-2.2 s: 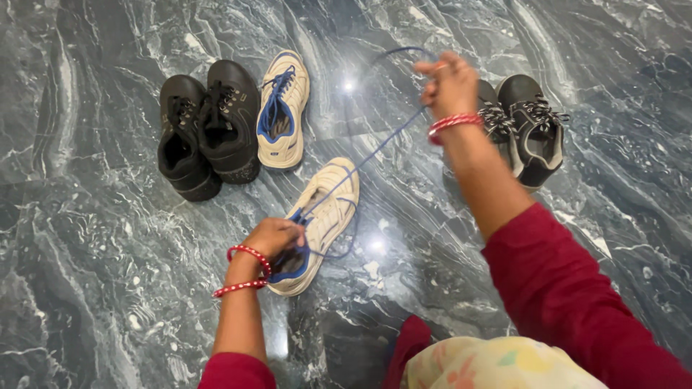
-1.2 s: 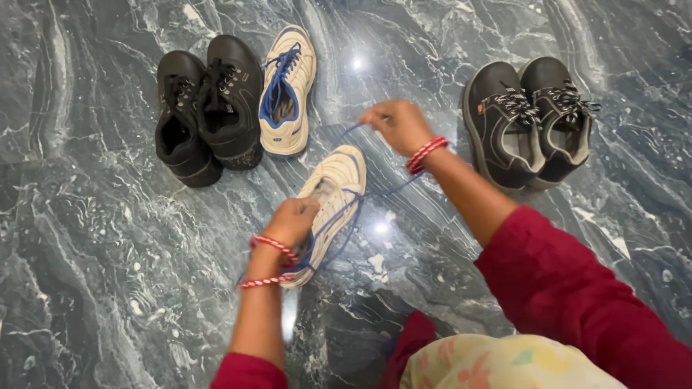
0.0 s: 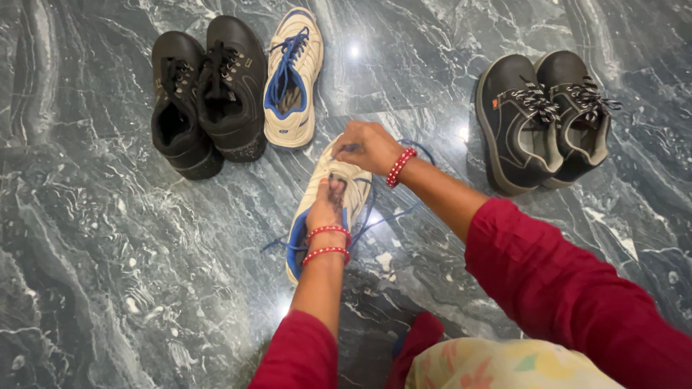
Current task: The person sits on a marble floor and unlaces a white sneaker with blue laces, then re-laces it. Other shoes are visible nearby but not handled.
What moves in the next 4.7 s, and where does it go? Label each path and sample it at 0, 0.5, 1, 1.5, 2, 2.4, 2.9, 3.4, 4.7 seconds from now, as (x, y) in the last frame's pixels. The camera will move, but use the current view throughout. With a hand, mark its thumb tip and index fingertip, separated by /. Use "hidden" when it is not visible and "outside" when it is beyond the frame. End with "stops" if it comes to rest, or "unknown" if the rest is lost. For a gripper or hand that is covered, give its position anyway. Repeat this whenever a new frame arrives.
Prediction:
white sneaker with blue lining: (333, 205) (333, 204) (333, 205) (335, 204) (335, 207) (333, 209) (331, 209) (330, 210) (322, 214)
left hand: (324, 183)/(333, 178) (331, 184)/(340, 180) (334, 182)/(345, 178) (341, 187)/(346, 180) (338, 183)/(345, 179) (340, 182)/(344, 180) (339, 180)/(343, 182) (338, 196)/(337, 198) (327, 185)/(324, 189)
right hand: (340, 159)/(336, 153) (343, 158)/(338, 158) (337, 165)/(335, 163) (337, 167)/(335, 165) (343, 164)/(339, 162) (340, 167)/(340, 163) (346, 184)/(337, 166) (343, 168)/(343, 164) (340, 171)/(338, 155)

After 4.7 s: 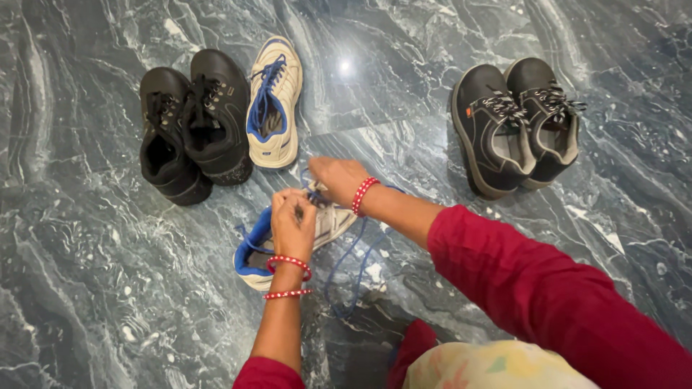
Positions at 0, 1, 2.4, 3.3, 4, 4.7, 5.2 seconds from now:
blue shoelace: (358, 238) (358, 245) (350, 241) (342, 217) (332, 225) (300, 219) (317, 213)
left hand: (308, 204)/(306, 208) (284, 177)/(275, 176) (280, 197)/(281, 209) (313, 202)/(302, 205) (308, 215)/(300, 227) (260, 228)/(248, 225) (307, 200)/(297, 199)
right hand: (321, 188)/(318, 173) (314, 191)/(316, 178) (319, 183)/(322, 176) (314, 151)/(319, 177) (318, 185)/(317, 176) (317, 193)/(314, 180) (316, 194)/(313, 181)

